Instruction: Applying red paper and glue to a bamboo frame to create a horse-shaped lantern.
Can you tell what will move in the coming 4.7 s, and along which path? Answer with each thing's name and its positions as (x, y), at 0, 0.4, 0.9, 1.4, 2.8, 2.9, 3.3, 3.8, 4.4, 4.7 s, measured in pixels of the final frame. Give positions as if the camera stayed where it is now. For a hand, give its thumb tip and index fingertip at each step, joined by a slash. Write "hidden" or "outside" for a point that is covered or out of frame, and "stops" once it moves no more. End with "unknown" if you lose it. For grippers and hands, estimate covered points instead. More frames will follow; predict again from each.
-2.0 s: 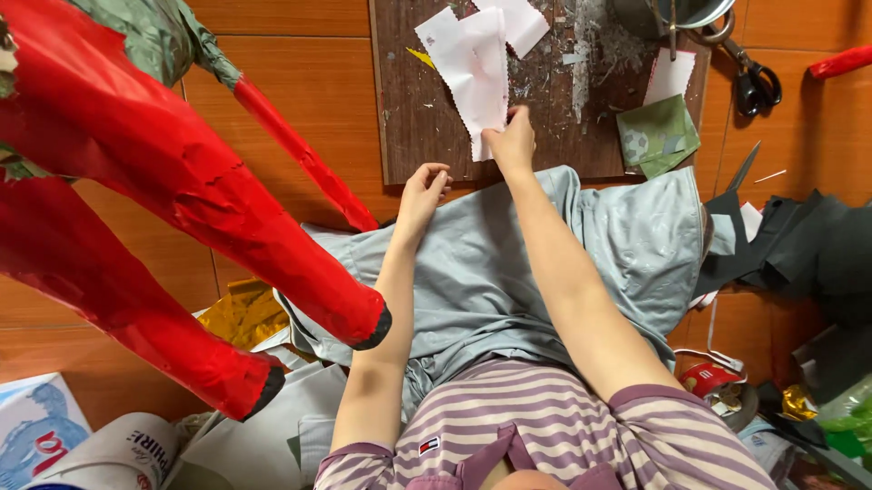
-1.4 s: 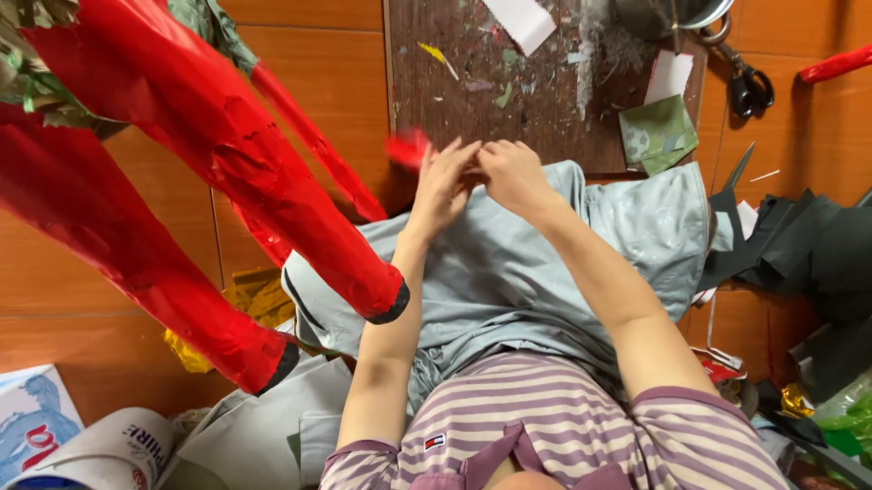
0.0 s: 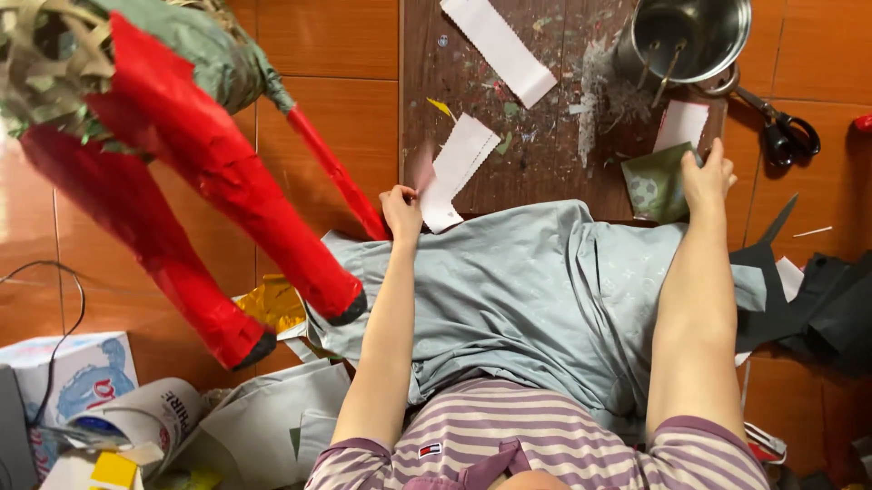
red and white paper strip: (428, 180) (439, 187) (453, 183) (437, 172) (433, 155) (435, 151) (438, 151) (436, 156) (433, 161) (438, 165)
thin glue brush: (669, 73) (669, 73) (669, 73) (660, 67) (414, 175) (430, 201) (435, 237) (420, 145) (433, 163) (424, 149)
left hand: (413, 195)/(410, 192) (411, 202)/(409, 187) (424, 182)/(430, 181) (446, 192)/(436, 178) (443, 197)/(451, 192) (440, 195)/(450, 190) (439, 193)/(451, 190) (438, 196)/(448, 188) (433, 198)/(444, 195) (438, 205)/(448, 200)
right hand: (685, 152)/(720, 135) (677, 154)/(712, 138) (678, 64)/(637, 70) (684, 103)/(695, 87) (479, 216)/(464, 192) (495, 239)/(478, 220) (486, 272)/(480, 259) (471, 183)/(460, 164) (481, 196)/(468, 177) (465, 184)/(453, 164)

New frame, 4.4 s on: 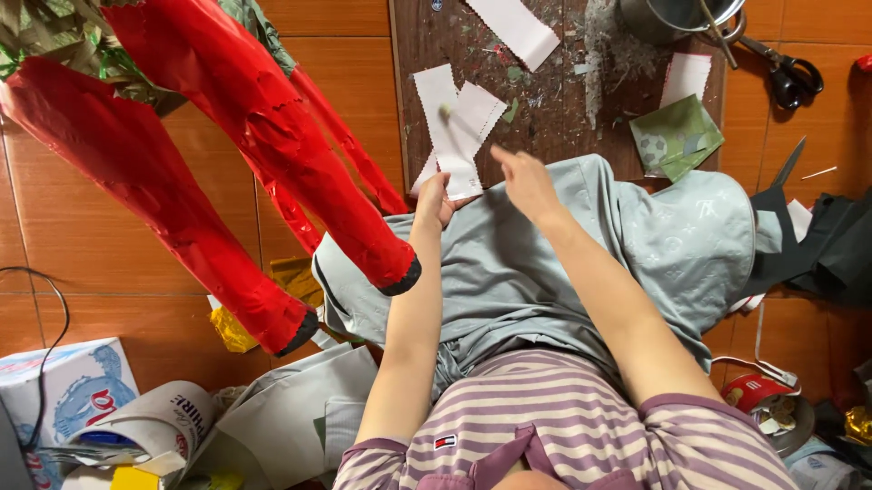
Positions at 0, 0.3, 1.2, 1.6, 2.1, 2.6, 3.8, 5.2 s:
red and white paper strip: (447, 131) (454, 136) (435, 171) (418, 228) (360, 348) outside (38, 115) (109, 110)
thin glue brush: (467, 131) (450, 114) hidden hidden hidden hidden hidden hidden
red paper and bamboo horse lantern: (150, 75) (150, 75) (150, 75) (150, 75) (150, 75) (150, 75) (117, 78) (123, 85)
left hand: (448, 171)/(459, 166) (454, 178)/(463, 172) (430, 164)/(438, 153) (416, 174)/(438, 170) (392, 319)/(378, 315) outside/(23, 219) (22, 118)/(66, 114) (441, 149)/(430, 135)
right hand: (506, 163)/(491, 145) (486, 152)/(472, 132) (624, 53)/(601, 51) (476, 183)/(464, 181) (492, 190)/(479, 169) (199, 6)/(213, 37) (221, 0)/(219, 7) (488, 143)/(482, 129)

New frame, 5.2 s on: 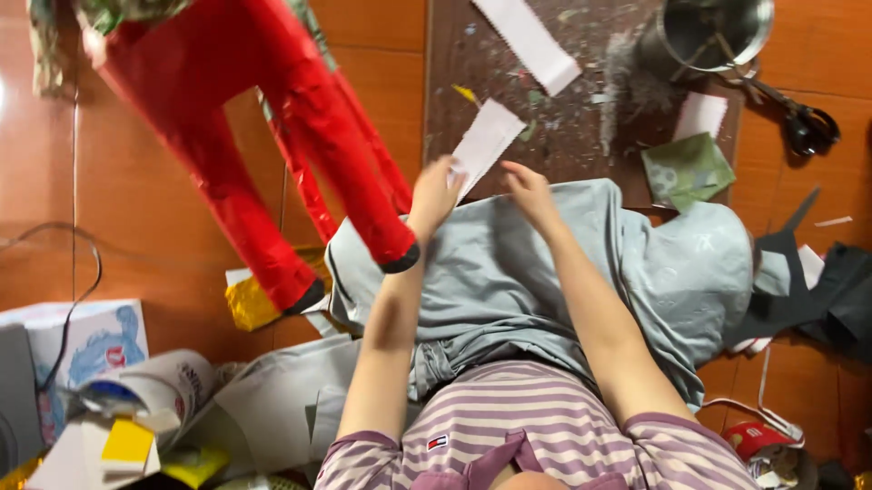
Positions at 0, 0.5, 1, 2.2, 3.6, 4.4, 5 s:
stack of white-backed paper strips: (484, 143) (489, 162) (468, 148) (494, 162) (547, 162) (553, 154) (561, 150)
red and white paper strip: hidden hidden hidden hidden hidden (500, 155) (519, 163)
thin glue brush: hidden (713, 56) (713, 56) hidden (670, 101) (730, 55) (604, 95)
left hand: (464, 175)/(455, 161) (461, 192)/(451, 181) (466, 181)/(458, 171) (485, 195)/(483, 164) (506, 191)/(505, 185) (477, 188)/(475, 182) (493, 200)/(498, 184)
right hand: (507, 175)/(502, 162) (503, 149)/(502, 138) (561, 86)/(576, 66) (520, 162)/(500, 182) (684, 142)/(658, 137) (704, 82)/(698, 76) (572, 138)/(568, 139)

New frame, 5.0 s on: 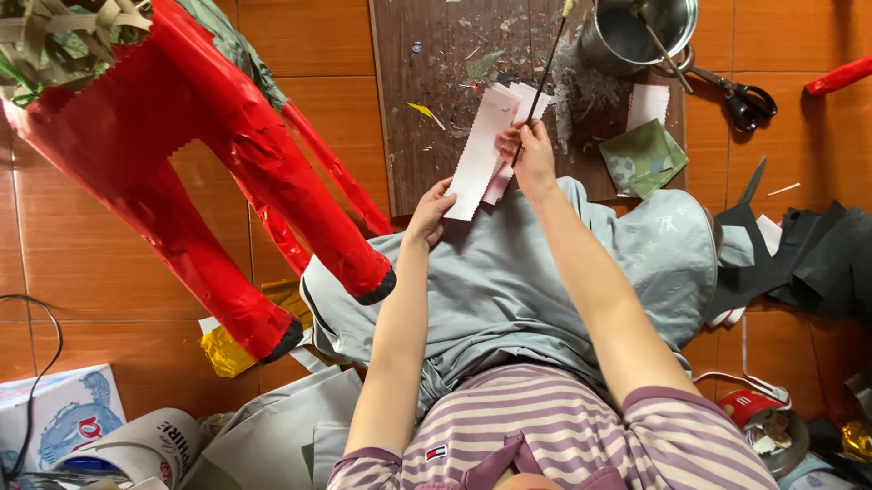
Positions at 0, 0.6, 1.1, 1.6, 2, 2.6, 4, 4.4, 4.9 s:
red and white paper strip: (478, 154) (431, 142) (439, 145) (424, 129) (427, 135) (434, 145) (438, 157) (455, 165) (474, 184)
thin glue brush: (544, 79) (539, 68) (432, 119) (457, 185) (470, 203) (422, 106) hidden (648, 70) (648, 70)
left hand: (457, 193)/(461, 176) (429, 183)/(422, 164) (441, 185)/(434, 170) (433, 180)/(442, 176) (433, 179)/(439, 180) (435, 192)/(445, 188) (439, 200)/(448, 194) (443, 192)/(451, 196) (454, 208)/(454, 198)
right hand: (525, 123)/(520, 125) (530, 126)/(523, 122) (478, 156)/(461, 134) (511, 221)/(497, 209) (516, 236)/(506, 224) (461, 145)/(446, 130) (627, 70)/(623, 67) (478, 212)/(467, 191) (471, 207)/(470, 158)

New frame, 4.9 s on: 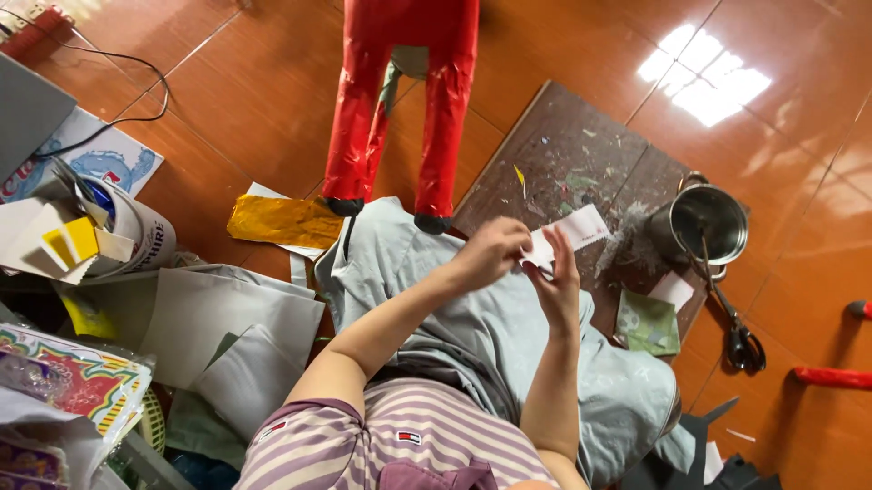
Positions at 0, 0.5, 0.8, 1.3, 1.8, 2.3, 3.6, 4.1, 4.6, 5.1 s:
stack of white-backed paper strips: (579, 229) (579, 229) (579, 229) (579, 229) (579, 229) (579, 229) (562, 242) (567, 246) (568, 250) (560, 262)
red and white paper strip: (540, 250) (418, 160) outside outside outside outside (424, 9) stops
red paper and bamboo horse lantern: (409, 30) (409, 30) (409, 30) outside outside (389, 3) (422, 39) stops
left hand: (515, 251)/(523, 243) (370, 168)/(365, 159) outside outside outside outside (449, 253)/(465, 264) (477, 228)/(484, 228) (484, 231)/(490, 232) (483, 238)/(488, 239)
right hand: (525, 262)/(553, 229) (526, 185)/(523, 181) outside outside/(464, 5) outside/(464, 4) (465, 13)/outside (522, 265)/(543, 252) (549, 269)/(550, 259) (562, 268)/(566, 260) (583, 267)/(588, 255)

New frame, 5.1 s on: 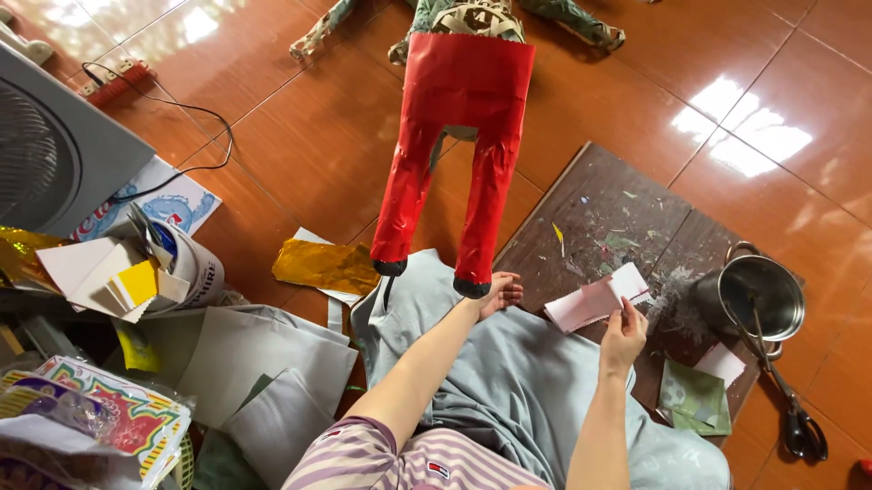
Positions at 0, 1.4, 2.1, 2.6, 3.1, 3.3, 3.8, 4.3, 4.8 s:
stack of white-backed paper strips: (594, 301) (622, 291) (622, 291) (622, 291) (649, 305) stops
red and white paper strip: hidden (566, 304) (585, 304) (538, 270) stops
left hand: (512, 273)/(517, 274) (538, 319)/(551, 308) (532, 321)/(543, 314) (521, 299)/(528, 291) (519, 294)/(526, 289) stops
right hand: (616, 307)/(622, 294) (583, 297)/(576, 285) (619, 293)/(655, 277) (559, 314)/(564, 298) (591, 334)/(594, 312) (590, 332)/(598, 314) (576, 326)/(599, 312) stops

